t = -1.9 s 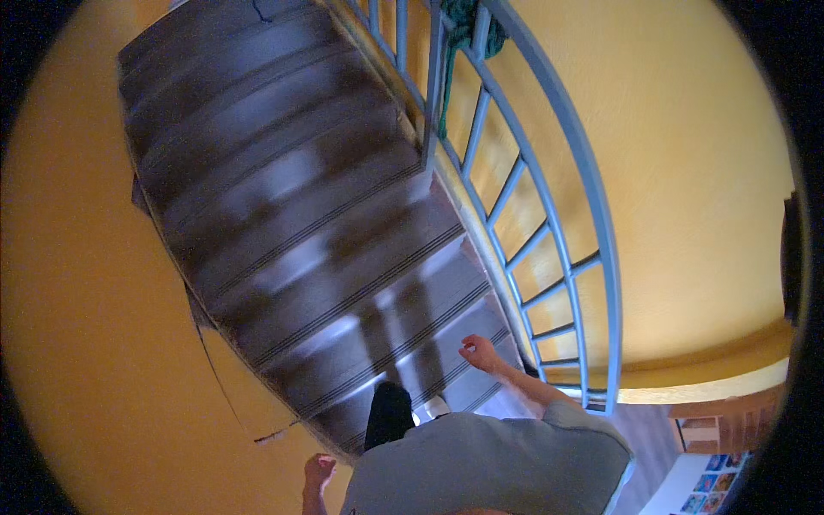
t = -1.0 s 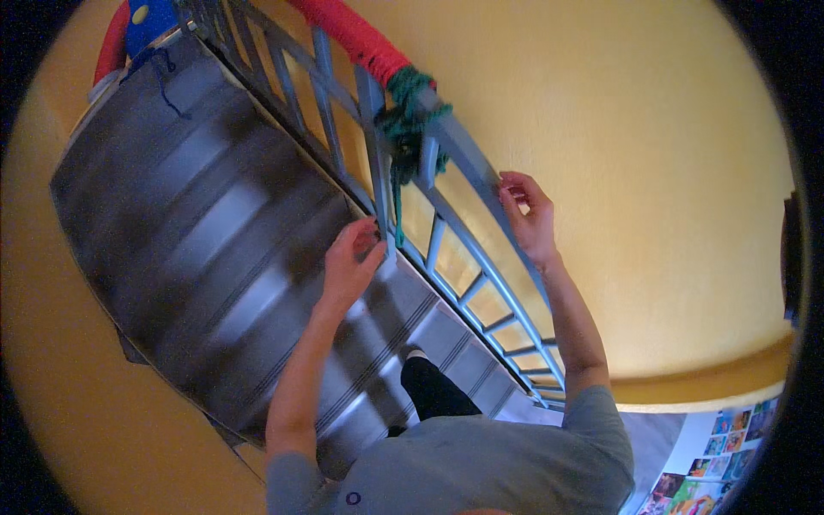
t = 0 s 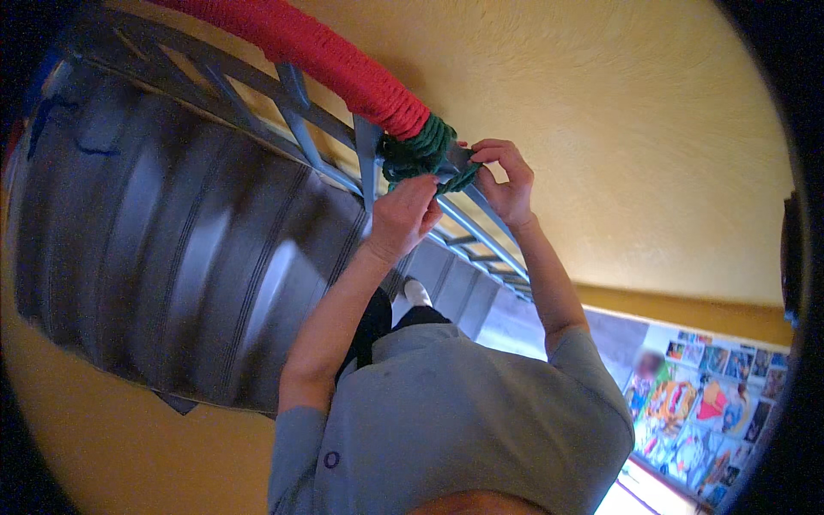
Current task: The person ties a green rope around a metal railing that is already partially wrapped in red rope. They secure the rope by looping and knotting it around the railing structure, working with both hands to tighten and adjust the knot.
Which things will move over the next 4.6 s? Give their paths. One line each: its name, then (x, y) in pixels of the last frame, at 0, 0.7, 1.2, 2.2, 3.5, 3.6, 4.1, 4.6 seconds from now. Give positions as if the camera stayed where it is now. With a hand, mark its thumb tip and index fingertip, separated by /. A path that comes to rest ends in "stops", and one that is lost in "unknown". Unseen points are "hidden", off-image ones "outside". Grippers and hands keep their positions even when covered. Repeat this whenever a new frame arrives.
green rope: (425, 157) (437, 165) (433, 175) (431, 186) (432, 180) (430, 179) (427, 174) (430, 167)
left hand: (432, 200)/(435, 185) (443, 190)/(430, 173) (417, 205)/(407, 194) (404, 183)/(401, 169) (354, 240)/(361, 231) (326, 231)/(329, 220) (283, 192)/(283, 181) (268, 196)/(265, 187)
right hand: (482, 167)/(480, 158) (474, 147)/(472, 143) (454, 133)/(450, 130) (419, 152)/(410, 137) (460, 146)/(442, 129) (459, 144)/(442, 128) (464, 153)/(449, 128) (467, 150)/(455, 132)

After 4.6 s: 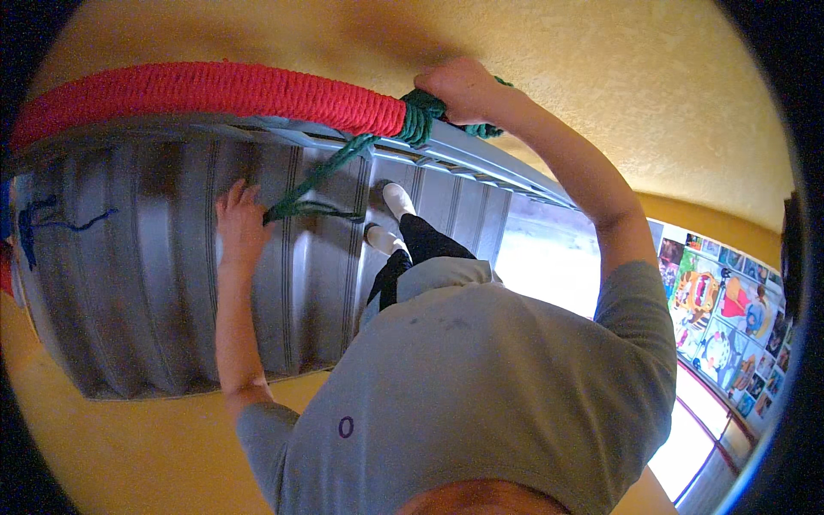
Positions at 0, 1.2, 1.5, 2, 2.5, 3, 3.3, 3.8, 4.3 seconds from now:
green rope: (415, 124) (529, 150) (584, 181) (472, 151) (493, 152) (471, 129) (475, 150) (461, 170) (429, 148)
left hand: (268, 209)/(262, 201) (376, 86)/(421, 79) (375, 79)/(430, 78) (372, 71)/(431, 75) (387, 78)/(423, 79) (421, 151)/(392, 125) (416, 141)/(392, 126) (403, 137)/(392, 131) (397, 140)/(386, 137)
right hand: (451, 107)/(433, 91) (589, 174)/(600, 158) (619, 206)/(627, 183) (456, 143)/(440, 113) (486, 136)/(482, 130) (490, 94)/(477, 90) (491, 122)/(480, 120) (463, 147)/(456, 143) (425, 126)/(422, 122)

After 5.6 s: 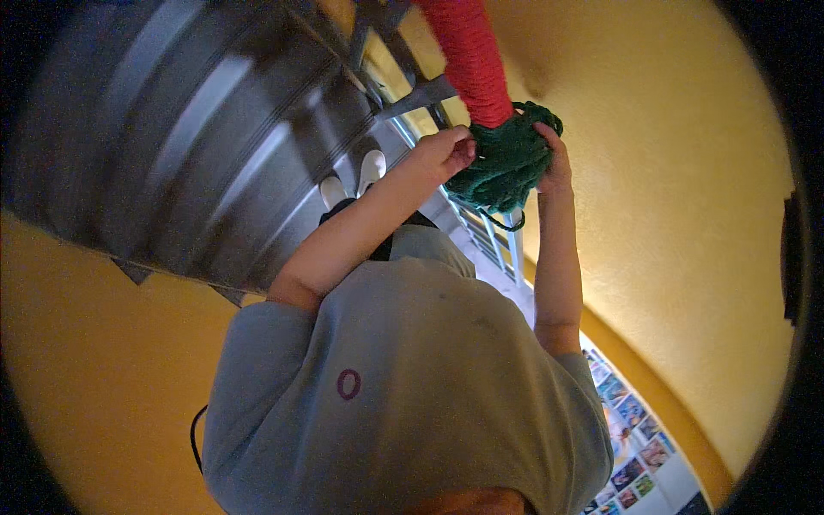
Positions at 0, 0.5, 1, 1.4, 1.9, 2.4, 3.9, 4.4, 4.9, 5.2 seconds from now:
green rope: (502, 162) (510, 157) (504, 161) (477, 179) (471, 180) (467, 173) (548, 195) (500, 134) (511, 137) (496, 146)
left hand: (465, 132)/(465, 135) (466, 121)/(469, 129) (439, 102)/(444, 117) (447, 105)/(449, 120) (457, 108)/(459, 125) (432, 115)/(438, 130) (471, 76)/(475, 84) (477, 85)/(482, 89) (489, 80)/(491, 97) (457, 105)/(461, 101)
right hand: (536, 125)/(523, 116) (545, 111)/(528, 107) (536, 141)/(535, 132) (498, 169)/(495, 155) (502, 145)/(492, 138) (473, 157)/(474, 149) (587, 200)/(587, 197) (505, 104)/(503, 80) (521, 99)/(518, 109) (511, 117)/(509, 124)

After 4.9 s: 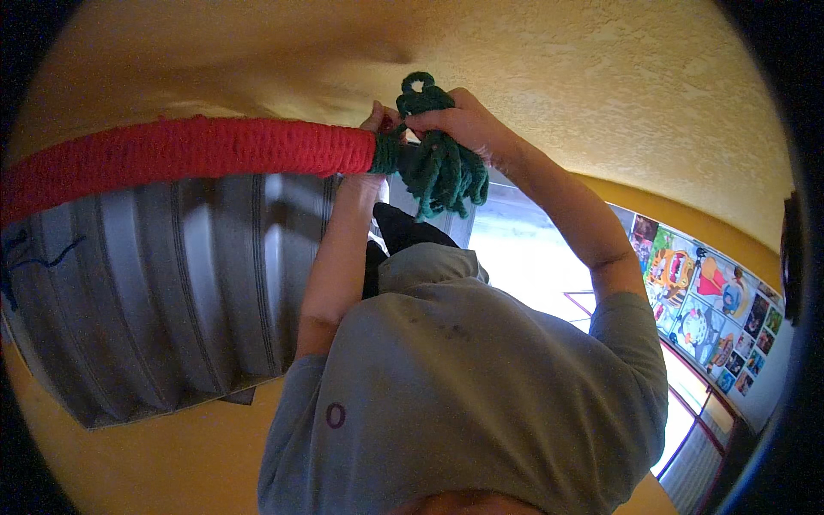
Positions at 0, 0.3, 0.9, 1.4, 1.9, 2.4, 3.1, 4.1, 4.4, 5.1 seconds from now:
green rope: (438, 157) (429, 182) (423, 253) (402, 265) (378, 265) (362, 282) (361, 248) (373, 196) (377, 190) (349, 189)
left hand: (375, 109)/(391, 123) (367, 163)/(369, 153) (387, 177)/(401, 170) (385, 188)/(389, 197) (397, 286)/(380, 223) (370, 268)/(363, 226) (368, 244)/(360, 222) (364, 184)/(353, 174) (382, 161)/(365, 146) (390, 139)/(375, 114)
right hand: (411, 121)/(419, 129) (415, 155)/(420, 161) (416, 243)/(416, 246) (396, 257)/(392, 256) (371, 244)/(366, 239) (367, 241)/(350, 243) (391, 299)/(388, 278) (354, 171)/(344, 162) (362, 157)/(357, 154) (354, 98)/(340, 130)

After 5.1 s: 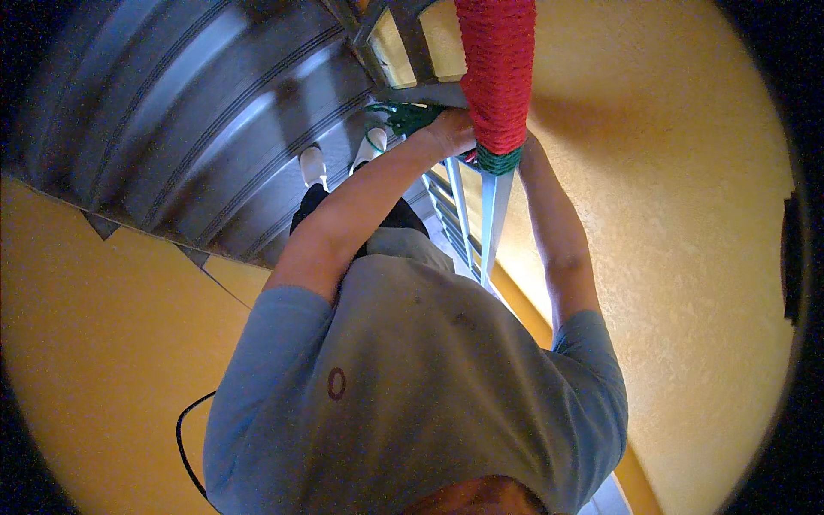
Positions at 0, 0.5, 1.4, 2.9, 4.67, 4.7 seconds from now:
green rope: (425, 126) (460, 130) (534, 145) (533, 272) (518, 313) (514, 323)
left hand: (499, 132)/(506, 106) (506, 133)/(513, 104) (497, 179)/(487, 146) (484, 158)/(487, 134) (491, 157)/(491, 123) (490, 157)/(490, 122)
right hand: (520, 85)/(475, 86) (520, 108)/(486, 101) (559, 172)/(567, 146) (547, 311)/(561, 315) (534, 377)/(550, 348) (529, 372)/(537, 346)

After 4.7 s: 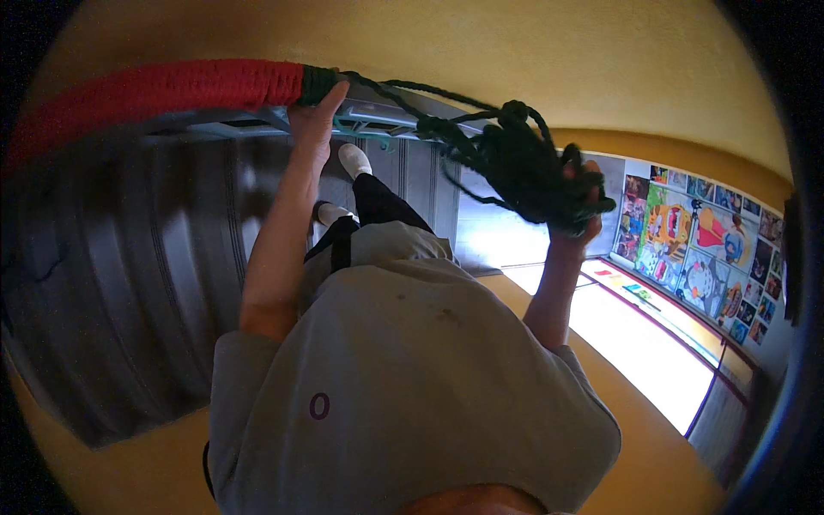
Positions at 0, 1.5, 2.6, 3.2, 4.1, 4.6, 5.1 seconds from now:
green rope: (528, 167) (428, 213) (432, 163) (427, 127) (426, 138) (407, 173) (348, 158)
left hand: (347, 89)/(324, 71) (356, 87)/(335, 71) (355, 80)/(332, 66) (358, 79)/(329, 61) (348, 83)/(332, 80) (347, 84)/(336, 84) (343, 87)/(329, 80)
right hand: (593, 197)/(574, 164) (441, 205)/(424, 193) (451, 144)/(446, 130) (450, 120)/(455, 101) (451, 130)/(445, 111) (426, 178)/(417, 150) (366, 137)/(352, 125)

